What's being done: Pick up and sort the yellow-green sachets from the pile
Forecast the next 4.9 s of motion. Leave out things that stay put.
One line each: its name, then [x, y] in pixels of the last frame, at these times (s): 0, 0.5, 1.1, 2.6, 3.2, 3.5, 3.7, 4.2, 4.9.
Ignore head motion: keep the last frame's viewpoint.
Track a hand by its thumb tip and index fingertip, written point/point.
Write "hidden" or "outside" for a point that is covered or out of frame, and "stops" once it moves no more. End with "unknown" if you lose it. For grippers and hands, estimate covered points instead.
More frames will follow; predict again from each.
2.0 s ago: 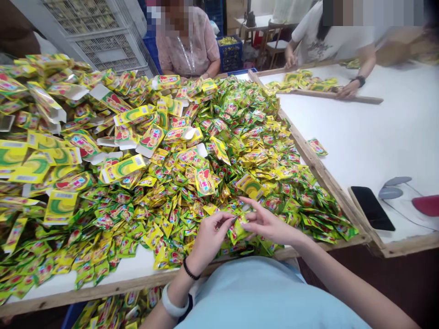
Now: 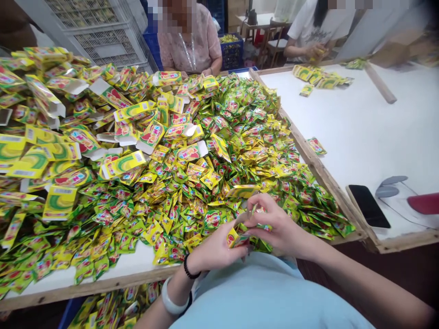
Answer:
yellow printed carton: [237, 235] [280, 187] [368, 113] stops
yellow printed carton: hidden hidden hidden [224, 204] [232, 226] [235, 230] [245, 230] [290, 179] [352, 110]
bunch of yellow-green sachets: hidden hidden [236, 193] [237, 215] [245, 220] [246, 222] hidden hidden hidden
left hand: [250, 247]/[253, 225] [239, 224]/[236, 200] [211, 204]/[214, 201] [219, 192]/[226, 185] [255, 243]/[253, 224] [256, 255]/[256, 235] [265, 263]/[267, 221] [217, 189]/[217, 176] [222, 198]/[217, 190]
right hand: [252, 227]/[248, 227] [291, 192]/[288, 191] [246, 201]/[244, 204] [248, 227]/[238, 223] [246, 222]/[237, 223] [259, 230]/[252, 229] [258, 244]/[250, 249] [278, 196]/[284, 189] [240, 194]/[242, 202]

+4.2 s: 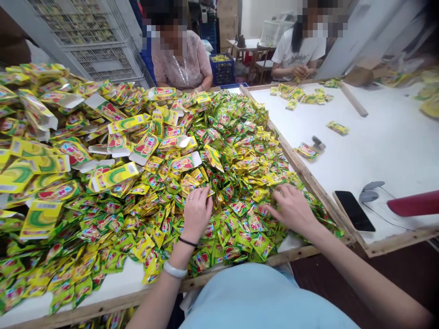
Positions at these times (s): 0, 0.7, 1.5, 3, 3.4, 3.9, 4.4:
yellow printed carton: [277, 187] [326, 124] stops
yellow printed carton: [213, 158] [213, 158] [214, 158] [232, 238] [236, 237] [334, 135] [334, 135]
bunch of yellow-green sachets: hidden [219, 200] [253, 191] [243, 235] hidden hidden hidden
left hand: [211, 198]/[210, 185] [216, 207]/[210, 199] [210, 168]/[217, 156] [252, 275]/[251, 252] [258, 268]/[256, 218] [192, 191]/[191, 183] [202, 203]/[206, 191]
right hand: [269, 203]/[275, 196] [232, 202]/[235, 210] [255, 193]/[254, 188] [255, 236]/[249, 242] [255, 243]/[243, 247] [232, 196]/[237, 201] [243, 202]/[243, 207]

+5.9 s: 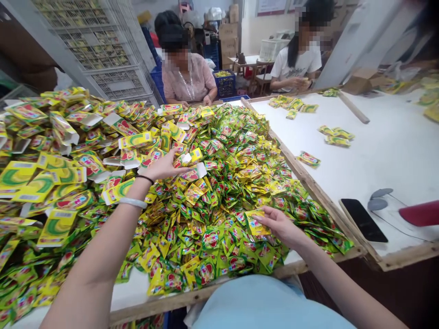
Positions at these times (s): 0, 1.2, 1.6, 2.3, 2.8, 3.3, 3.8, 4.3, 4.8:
yellow printed carton: hidden [243, 224] [252, 228] [235, 250] [236, 251] [297, 165] [318, 140] stops
bunch of yellow-green sachets: [257, 223] [263, 209] [275, 210] hidden hidden hidden hidden hidden hidden
bunch of yellow-green sachets: hidden hidden hidden hidden hidden hidden hidden [240, 218] [252, 210]
left hand: [188, 171]/[180, 152] [253, 231]/[238, 220] [257, 242]/[249, 211] [256, 266]/[252, 242] [256, 276]/[254, 244] [231, 227]/[229, 213] [244, 213]/[246, 209] [236, 216]/[238, 218] [205, 186]/[195, 173]
right hand: [257, 220]/[255, 216] [264, 205]/[262, 202] [277, 208]/[275, 202] [251, 249]/[245, 254] [257, 265]/[243, 260] [297, 184]/[299, 175] [266, 207]/[263, 204] [247, 215]/[247, 213] [252, 212]/[249, 210]

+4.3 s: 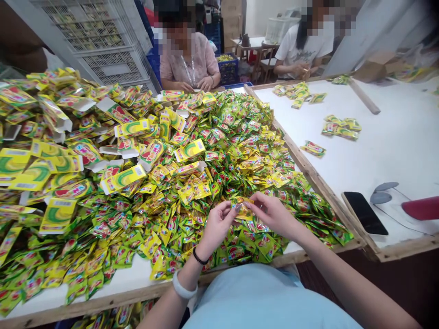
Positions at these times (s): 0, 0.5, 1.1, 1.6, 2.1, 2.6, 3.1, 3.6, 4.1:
yellow printed carton: [191, 168] [192, 168] [231, 216] [238, 236] [288, 175] [315, 148] stops
bunch of yellow-green sachets: [241, 209] [254, 202] [246, 202] [244, 227] hidden hidden hidden hidden hidden
bunch of yellow-green sachets: hidden hidden hidden hidden hidden hidden [232, 198] [254, 221] [256, 248]
left hand: [238, 207]/[240, 209] [206, 176]/[196, 163] [248, 232]/[245, 218] [257, 256]/[255, 237] [236, 227]/[235, 210] [223, 202]/[229, 198] [225, 199]/[223, 193] [249, 220]/[249, 211] [254, 248]/[258, 241]
right hand: [249, 207]/[249, 204] [254, 204]/[251, 202] [250, 206]/[247, 198] [257, 231]/[248, 230] [290, 191]/[289, 182] [252, 210]/[245, 205] [248, 203]/[250, 204] [252, 200]/[246, 206] [241, 227]/[240, 226]

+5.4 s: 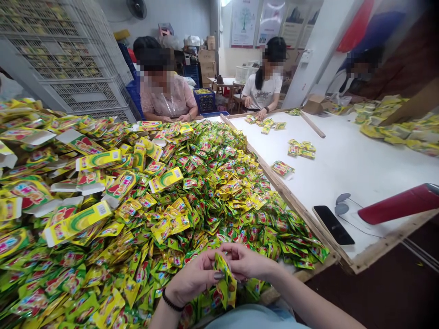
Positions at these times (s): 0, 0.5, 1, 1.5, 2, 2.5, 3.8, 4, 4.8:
bunch of yellow-green sachets: [225, 278] [224, 271] [225, 271] [227, 277] [227, 275] [227, 275] [219, 243] [219, 242] [229, 255]
left hand: [222, 276]/[226, 269] [222, 271]/[225, 264] [221, 268]/[224, 263] [225, 277]/[229, 267] [223, 274]/[228, 265] [224, 276]/[228, 268] [219, 245]/[222, 235] [220, 243]/[220, 226] [196, 229]/[195, 212]
right hand: [221, 266]/[218, 261] [218, 270]/[221, 267] [219, 272]/[221, 271] [227, 272]/[228, 276] [223, 276]/[220, 263] [224, 278]/[221, 264] [231, 237]/[229, 232] [229, 238]/[229, 245] [228, 257]/[233, 262]

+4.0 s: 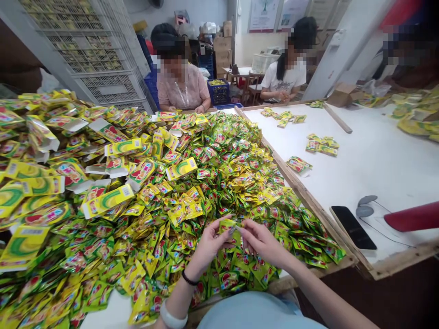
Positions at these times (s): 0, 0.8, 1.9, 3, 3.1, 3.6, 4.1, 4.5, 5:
yellow printed carton: [181, 169] [181, 169] hidden [229, 252] [228, 253] [250, 235] [294, 169] stops
bunch of yellow-green sachets: [231, 230] [240, 243] [243, 249] [240, 240] [237, 245] hidden hidden hidden hidden
bunch of yellow-green sachets: hidden hidden hidden hidden hidden hidden hidden [233, 211] [223, 227]
left hand: [233, 231]/[232, 216] [210, 215]/[210, 200] unknown
right hand: [242, 228]/[241, 234] [239, 245]/[244, 250] [244, 234]/[233, 236] [246, 248]/[243, 242] [247, 245]/[246, 243] [265, 221]/[262, 225] [248, 209]/[250, 207] [242, 210]/[239, 216] [230, 224]/[230, 218]

